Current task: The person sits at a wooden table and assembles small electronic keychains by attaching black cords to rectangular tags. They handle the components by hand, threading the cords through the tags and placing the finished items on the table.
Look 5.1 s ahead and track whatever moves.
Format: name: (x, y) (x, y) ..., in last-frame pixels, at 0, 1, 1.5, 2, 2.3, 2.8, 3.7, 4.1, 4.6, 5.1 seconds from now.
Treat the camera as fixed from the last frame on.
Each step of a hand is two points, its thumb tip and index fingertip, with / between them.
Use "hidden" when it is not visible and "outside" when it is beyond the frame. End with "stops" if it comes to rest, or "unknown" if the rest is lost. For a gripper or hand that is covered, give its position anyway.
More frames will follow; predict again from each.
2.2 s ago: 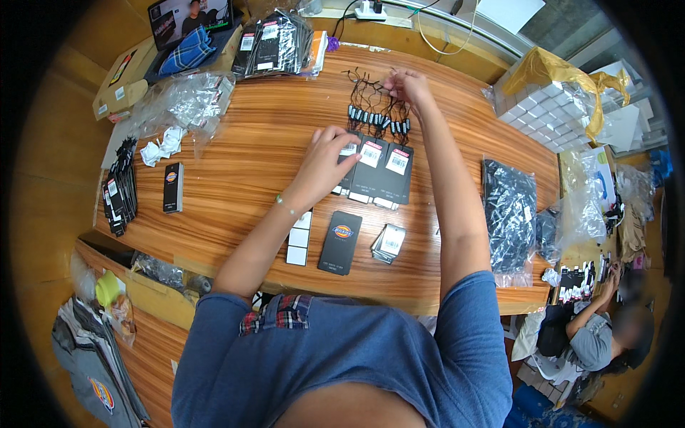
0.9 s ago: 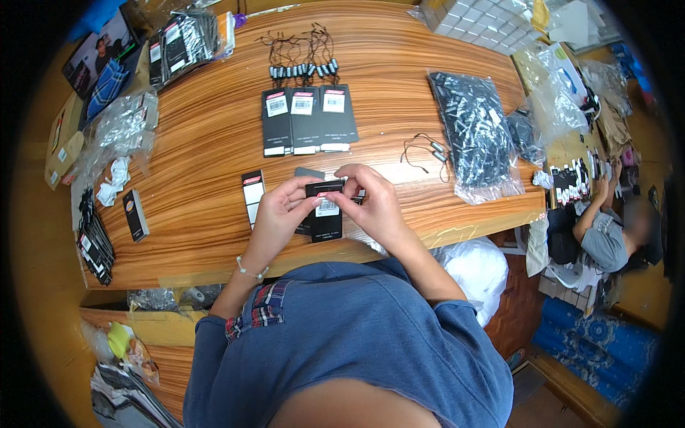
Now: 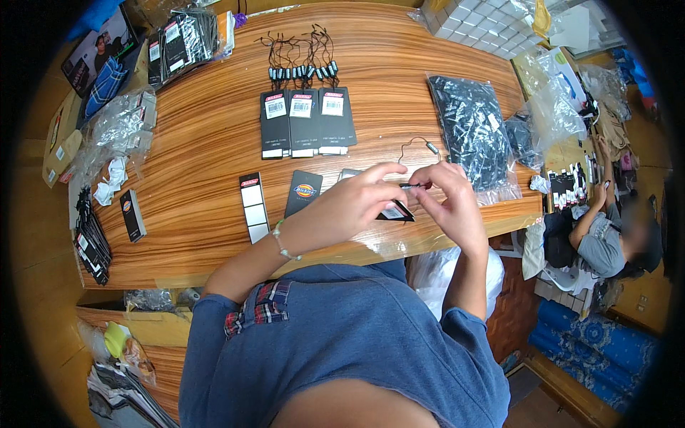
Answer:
black hang tag with barcode card: (394, 207) (347, 187) (344, 164) (344, 165) (345, 162) (351, 153) (323, 179) (337, 164) (311, 191) (300, 186)
black cord with plastic seal: (431, 148) (426, 150) (383, 169) (356, 187) (351, 189) (348, 194) (343, 181) (337, 151) (323, 192) (309, 149)
narrow tag with white panels: (254, 205) (254, 205) (254, 205) (254, 205) (254, 205) (254, 205) (254, 205) (254, 205) (240, 201) (269, 165)
left hand: (390, 205)/(399, 202) (339, 178)/(350, 167) (335, 157)/(330, 140) (340, 161)/(339, 144) (340, 160)/(340, 146) (343, 165)/(345, 150) (324, 182)/(327, 169) (256, 195)/(243, 163) (242, 184)/(235, 167) (282, 167)/(282, 151)
right hand: (417, 190)/(419, 181) (432, 159)/(437, 149) (364, 163)/(368, 161) (360, 159)/(368, 147) (358, 156)/(368, 139) (355, 154)/(364, 147) (444, 123)/(439, 114) (415, 147)/(414, 129) (326, 172)/(333, 151) (308, 158)/(313, 145)

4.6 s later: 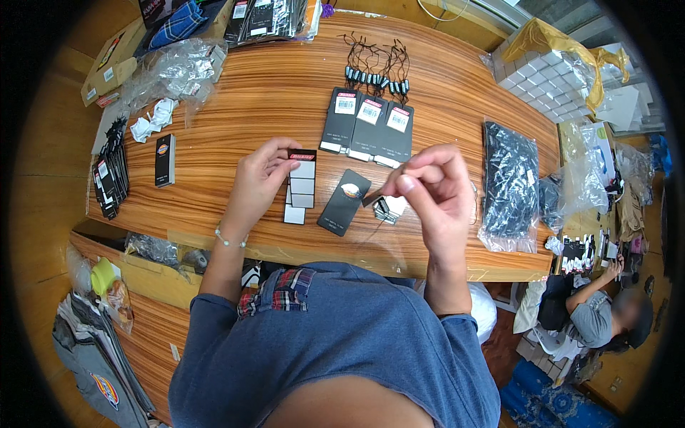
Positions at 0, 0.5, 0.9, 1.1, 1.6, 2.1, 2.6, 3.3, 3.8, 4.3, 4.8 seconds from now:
black hang tag with barcode card: (380, 190) (364, 184) (369, 185) (369, 189) (360, 185) (354, 184) (372, 194) (369, 162) (369, 165) (371, 180) (386, 175)
black cord with plastic seal: (387, 196) (380, 154) (383, 154) (383, 154) (377, 157) (378, 159) (406, 156) (405, 134) (380, 155) (371, 148) (374, 151)
narrow tag with white panels: (303, 179) (365, 154) (375, 158) (377, 160) (318, 126) (317, 132) (357, 147) (359, 181) (354, 188) hidden hidden
left hand: (299, 164)/(298, 145) (358, 161)/(364, 146) (365, 170)/(372, 157) (366, 171)/(376, 159) (359, 173)/(370, 161) (347, 172)/(359, 163) (345, 161)/(351, 154) (368, 157)/(369, 147) (375, 171)/(372, 153) (369, 158)/(371, 140) (369, 159)/(376, 142)
right hand: (402, 178)/(414, 162) (381, 161)/(390, 151) (385, 161)/(397, 148) (387, 159)/(398, 144) (384, 154)/(380, 150) (410, 138)/(407, 143) (460, 142)/(451, 142) (466, 125)/(457, 122) (478, 128)/(476, 117) (396, 156)/(409, 140) (396, 161)/(411, 147)

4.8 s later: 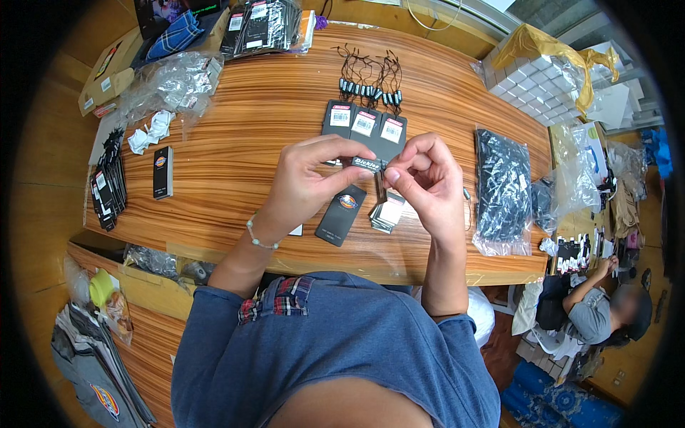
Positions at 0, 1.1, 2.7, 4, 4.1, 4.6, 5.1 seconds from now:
black hang tag with barcode card: (380, 186) (351, 227) (392, 155) (361, 136) stops
black cord with plastic seal: (367, 164) (373, 202) (438, 107) (370, 92) stops
narrow tag with white panels: hidden hidden (374, 184) (354, 166) stops
left hand: (363, 172)/(369, 155) (373, 210)/(379, 196) (392, 139)/(398, 124) (341, 216)/(350, 175) (339, 215)/(347, 179) (339, 209)/(342, 177) (335, 209)/(331, 181)
right hand: (389, 172)/(403, 158) (385, 206)/(393, 191) (463, 85)/(451, 85) (403, 190)/(408, 183) (396, 210)/(406, 195) (396, 210)/(404, 196) (403, 202)/(409, 193)

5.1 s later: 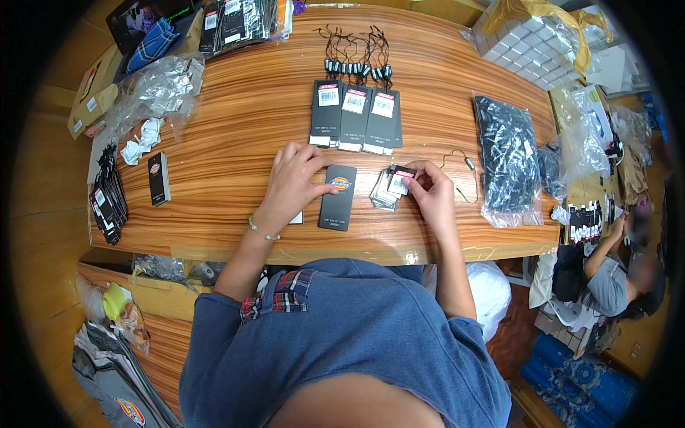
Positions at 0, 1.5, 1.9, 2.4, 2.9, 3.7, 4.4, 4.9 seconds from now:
black hang tag with logo: (338, 197) (384, 182) (400, 178) (403, 182) (407, 182) (414, 176) (400, 173) (400, 179)
small barcode card: (400, 181) (386, 171) (402, 173) stops
black cord with plastic seal: (470, 164) (448, 168) (421, 179) (426, 186) (434, 189) (430, 188) (418, 172) (415, 174)
left hand: (334, 192)/(327, 164) (381, 170)/(381, 152) (396, 170)/(396, 152) (402, 174)/(402, 161) (406, 179)/(409, 166) (403, 186)/(415, 171) (400, 175)/(403, 157) (404, 181)/(410, 165)
right hand: (404, 179)/(409, 169) (442, 172)/(445, 170) (419, 179)/(425, 177) (417, 175)/(425, 175) (419, 175)/(428, 173) stops

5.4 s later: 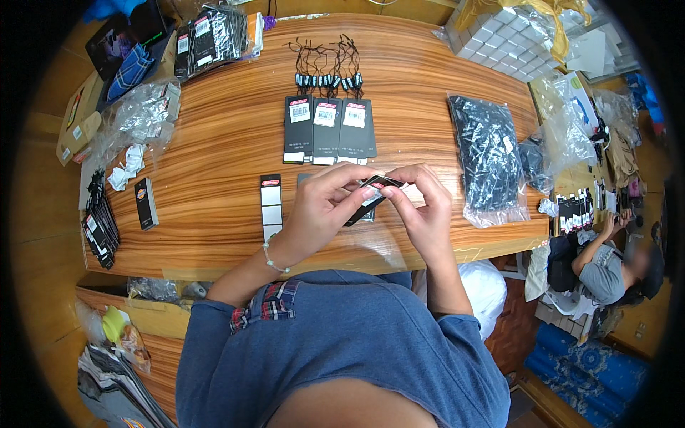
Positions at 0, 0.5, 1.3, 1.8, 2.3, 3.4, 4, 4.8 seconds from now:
black hang tag with logo: (368, 200) (377, 186) (348, 205) (317, 200) (333, 188) (319, 218) (315, 220) (342, 211)
small barcode card: (372, 194) (369, 191) (361, 187) (325, 179) (337, 186) hidden hidden (347, 198)
black cord with plastic seal: (387, 185) (386, 186) (345, 198) (336, 177) (328, 180) (336, 207) (348, 175) (328, 180)
narrow tag with white panels: (271, 205) (271, 205) (271, 205) (271, 205) (262, 213) (304, 187) (272, 148) (301, 192)
left hand: (371, 190)/(378, 174) (368, 196)/(375, 189) (314, 201)/(307, 160) (272, 206)/(264, 171) (265, 195)/(257, 175) (326, 188)/(329, 173) (322, 193)/(328, 188) (342, 192)/(332, 174)
right hand: (383, 189)/(392, 177) (391, 188)/(388, 186) (431, 151)/(425, 144) (384, 174)/(386, 151) (360, 190)/(362, 180) (343, 172)/(351, 160) (366, 157)/(366, 158) (426, 120)/(422, 113)

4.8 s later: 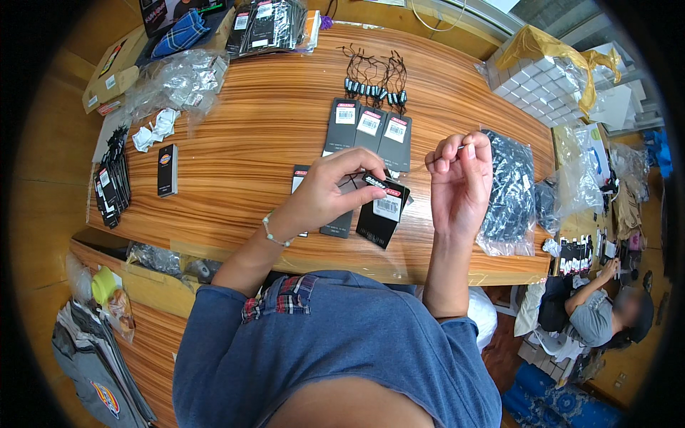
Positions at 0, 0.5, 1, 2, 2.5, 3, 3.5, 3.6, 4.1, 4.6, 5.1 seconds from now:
black hang tag with logo: (381, 215) (363, 202) (372, 208) (368, 181) (369, 211) (340, 125) (341, 133) (340, 135) (333, 130) stops
small barcode card: (387, 203) (367, 196) hidden hidden (374, 201) (341, 108) (340, 119) (339, 119) (332, 117) stops
black cord with plastic seal: (376, 183) (382, 180) (385, 192) (380, 171) (421, 160) (373, 67) (353, 82) (350, 85) (345, 87) stops
narrow tag with white panels: (361, 187) hidden hidden hidden (344, 237) (329, 156) (333, 162) (331, 163) (326, 159) stops
clear plastic bag: (579, 183) (579, 183) (579, 183) (579, 183) (579, 183) (579, 183) (579, 183) (579, 183) (579, 183) (581, 186) (556, 205)
left hand: (384, 197)/(378, 179) (374, 183)/(378, 173) (375, 193)/(384, 185) (379, 177)/(384, 163) (381, 205)/(387, 169) (347, 109)/(346, 92) (342, 121)/(342, 104) (343, 120)/(342, 103) (294, 99)/(288, 85) stops
right hand: (473, 148)/(470, 141) (397, 184)/(404, 168) (393, 189)/(403, 177) (383, 190)/(384, 169) (439, 147)/(425, 147) (419, 20)/(398, 25) (373, 34)/(363, 42) (365, 40)/(358, 47) (449, 86)/(453, 75) (594, 171)/(598, 181) (562, 205)/(561, 204)

